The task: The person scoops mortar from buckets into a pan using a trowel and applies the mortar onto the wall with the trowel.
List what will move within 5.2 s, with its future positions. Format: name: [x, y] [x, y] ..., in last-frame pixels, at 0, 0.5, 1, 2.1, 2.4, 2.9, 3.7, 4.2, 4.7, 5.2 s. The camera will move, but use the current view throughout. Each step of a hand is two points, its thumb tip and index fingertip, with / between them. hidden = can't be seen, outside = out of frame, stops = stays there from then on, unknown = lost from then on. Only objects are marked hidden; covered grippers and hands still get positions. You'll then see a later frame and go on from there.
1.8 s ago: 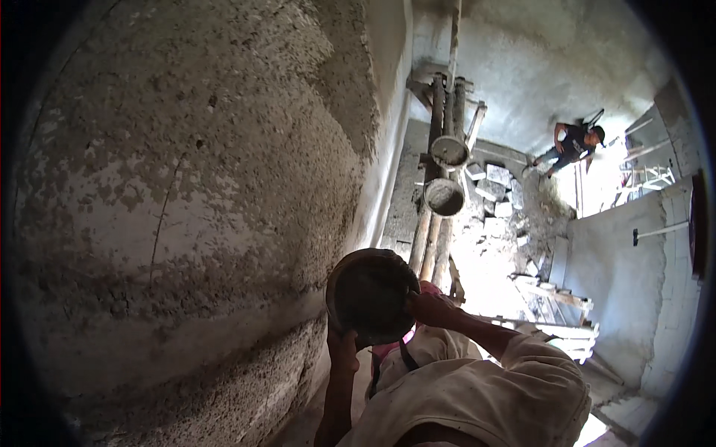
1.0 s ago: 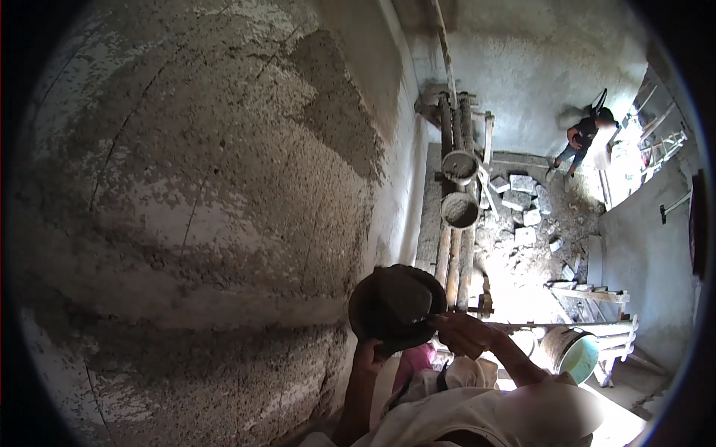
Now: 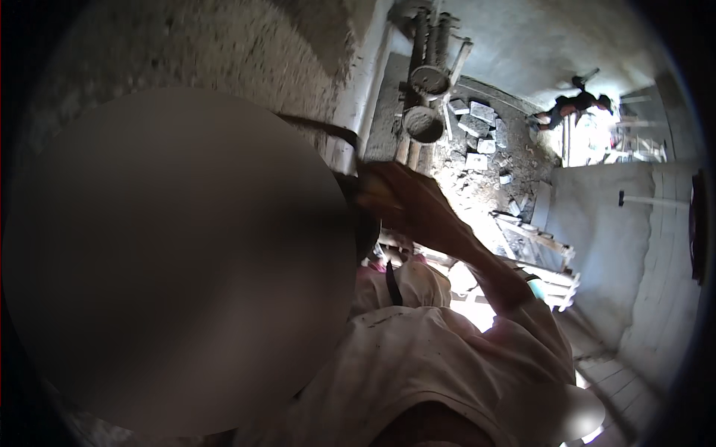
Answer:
small dark mortar bucket: [360, 218] [406, 221] [425, 226] [343, 249] [387, 225] [389, 205] [328, 221] [431, 211] [431, 219] [352, 219]
pointed metal trowel: [333, 134] [420, 226] [430, 233] [361, 199] [398, 228] [420, 185] [305, 105] [437, 220] [434, 226] [464, 103]
left hand: [308, 260]/[304, 254] [377, 252]/[362, 227] [399, 255]/[386, 232] [334, 288]/[321, 277] [363, 257]/[347, 237] [373, 236]/[364, 225] [327, 258]/[310, 245] [408, 247]/[389, 219] [405, 248]/[390, 224] [336, 253]/[321, 237]
right hand: [367, 202]/[365, 168] [443, 233]/[443, 234] [459, 257]/[451, 261] [377, 218]/[374, 201] [416, 246]/[414, 240] [449, 224]/[439, 225] [349, 207]/[348, 175] [457, 230]/[459, 230] [462, 248]/[454, 256] [430, 111]/[445, 108]

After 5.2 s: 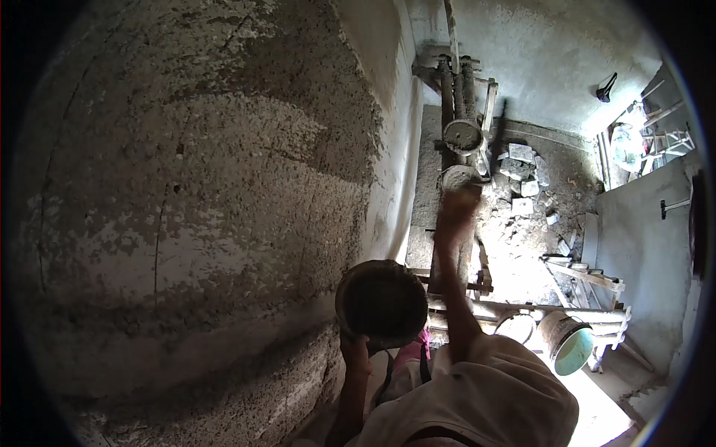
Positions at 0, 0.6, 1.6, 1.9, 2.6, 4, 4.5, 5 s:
small dark mortar bucket: [381, 303] [385, 308] [442, 300] [393, 293] [373, 312] [424, 295] [370, 305] [400, 303]
pointed metal trowel: [472, 181] [392, 280] [448, 310] [530, 207] [272, 252] [523, 243] [471, 271] [426, 291]
left hand: [367, 336]/[352, 320] [372, 344]/[353, 327] [413, 333]/[399, 310] [375, 326]/[364, 307] [358, 348]/[342, 329] [403, 331]/[390, 311] [351, 340]/[333, 321] [380, 342]/[363, 321]
right hand: [439, 198]/[454, 190] [442, 321]/[433, 309] [481, 335]/[473, 337] [510, 279]/[510, 269] [340, 352]/[327, 317] [535, 309]/[523, 298] [200, 270]/[197, 238] [465, 319]/[462, 301]

